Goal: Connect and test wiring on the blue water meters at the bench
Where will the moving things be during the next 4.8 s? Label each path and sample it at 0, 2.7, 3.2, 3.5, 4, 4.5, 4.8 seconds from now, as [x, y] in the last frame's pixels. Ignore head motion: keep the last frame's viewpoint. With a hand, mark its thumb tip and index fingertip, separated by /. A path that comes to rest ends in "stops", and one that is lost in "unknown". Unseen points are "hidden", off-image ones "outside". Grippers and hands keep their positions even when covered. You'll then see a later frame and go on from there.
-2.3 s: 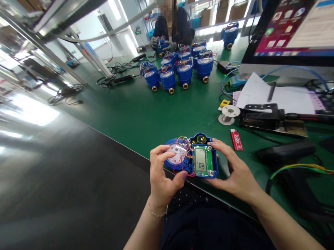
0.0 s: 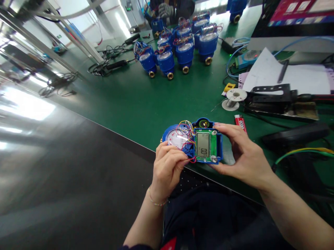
blue water meter: [190, 143] [196, 138] [194, 139] stops
LCD circuit board in blue holder: [207, 147] [248, 140] stops
blue-handled wire cutters: hidden [277, 197] [242, 178] [244, 178] [240, 176] [248, 185] [250, 186]
left hand: [186, 159]/[188, 160] [218, 157]/[220, 154] [214, 159]/[219, 153] [216, 160]/[221, 155] [211, 157]/[216, 156] [216, 164]/[220, 166] [211, 165]/[220, 167]
right hand: [211, 158]/[214, 128] [297, 210]/[261, 196] [257, 210]/[225, 170] [259, 210]/[227, 171] [230, 184]/[227, 186] [249, 204]/[224, 187] [251, 202]/[227, 188]

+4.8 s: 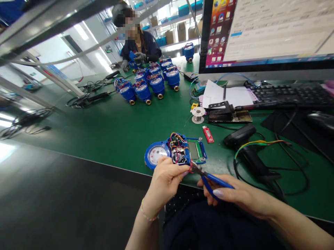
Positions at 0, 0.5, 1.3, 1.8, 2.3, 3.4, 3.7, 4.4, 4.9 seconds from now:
blue water meter: [170, 153] [171, 153] [171, 162] [170, 156] [176, 163] [173, 160] [174, 166] [179, 159] [171, 156]
LCD circuit board in blue holder: [196, 150] [196, 150] [197, 148] [183, 167] [160, 196] [193, 172] [177, 152] [177, 165] [176, 176]
blue-handled wire cutters: [210, 179] [249, 168] [289, 161] stops
left hand: [186, 171]/[193, 171] [162, 154]/[165, 157] [181, 205]/[179, 188] [171, 165]/[166, 142] [173, 167]/[168, 143] [168, 150]/[163, 151] [160, 150]/[164, 145] unknown
right hand: [213, 191]/[201, 189] [249, 175]/[235, 169] [199, 160]/[188, 135] [183, 177]/[177, 152] [162, 237]/[154, 222] [182, 146]/[186, 152] [188, 150]/[185, 149] [180, 150]/[177, 145] [175, 150]/[172, 149]

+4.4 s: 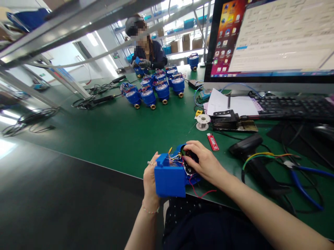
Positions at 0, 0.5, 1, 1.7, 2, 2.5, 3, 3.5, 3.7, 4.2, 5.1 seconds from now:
blue water meter: [185, 167] [176, 163] [175, 161] [178, 162] [179, 166] [180, 172] [181, 175] [180, 172] [180, 174] [173, 155] [186, 173]
LCD circuit board in blue holder: [182, 172] [182, 185] [178, 182] [179, 187] [196, 197] stops
green cylindrical battery: hidden hidden hidden [186, 150] [187, 150] [187, 151] [187, 151] [187, 151] [183, 147] [176, 139] [190, 154]
right hand: [185, 157]/[182, 152] [181, 157]/[178, 155] [183, 159]/[177, 157] [188, 160]/[189, 159] [190, 157]/[189, 160] [188, 152]/[194, 160] [181, 153]/[188, 165] [189, 156]/[198, 168] [184, 150]/[188, 163] [238, 125]/[230, 149] [199, 137]/[198, 138]

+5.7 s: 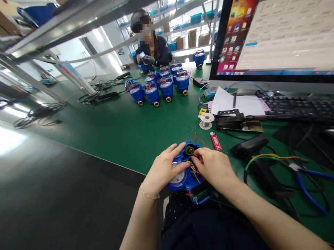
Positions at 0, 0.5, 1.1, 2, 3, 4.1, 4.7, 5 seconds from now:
blue water meter: [186, 172] [180, 169] [183, 166] stops
green cylindrical battery: [190, 150] [186, 150] [189, 146] [187, 145] [184, 144] stops
left hand: [188, 164]/[185, 142] [184, 160]/[183, 143] [186, 159]/[179, 142] [186, 158]/[177, 141] [177, 153]/[175, 142] [178, 152]/[176, 142] [177, 151]/[175, 140] [177, 150]/[176, 140]
right hand: [194, 155]/[195, 158] [186, 156]/[190, 163] [197, 146]/[202, 152] [188, 148]/[188, 141] [182, 148]/[182, 146] [182, 147]/[182, 144] [180, 147]/[185, 142] [181, 146]/[182, 145]

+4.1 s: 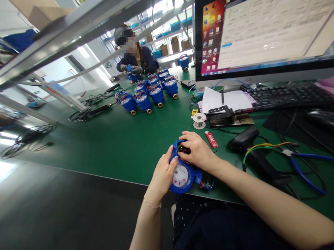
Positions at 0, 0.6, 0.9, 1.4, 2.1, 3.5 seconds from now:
left hand: [176, 157]/[172, 147] [174, 156]/[172, 145] [174, 155]/[172, 145] [183, 166]/[173, 144] [189, 170]/[190, 143] [183, 167]/[189, 144]
right hand: [179, 151]/[179, 148] [177, 151]/[182, 145] [178, 150]/[179, 149] [184, 150]/[189, 153] [181, 145]/[184, 156] [195, 139]/[197, 156]

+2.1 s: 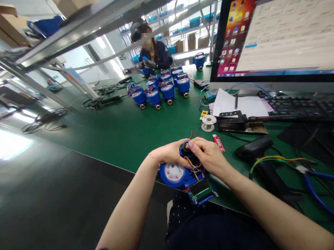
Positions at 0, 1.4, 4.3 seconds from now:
right hand: [189, 145]/[189, 156] [204, 141]/[203, 158] unknown

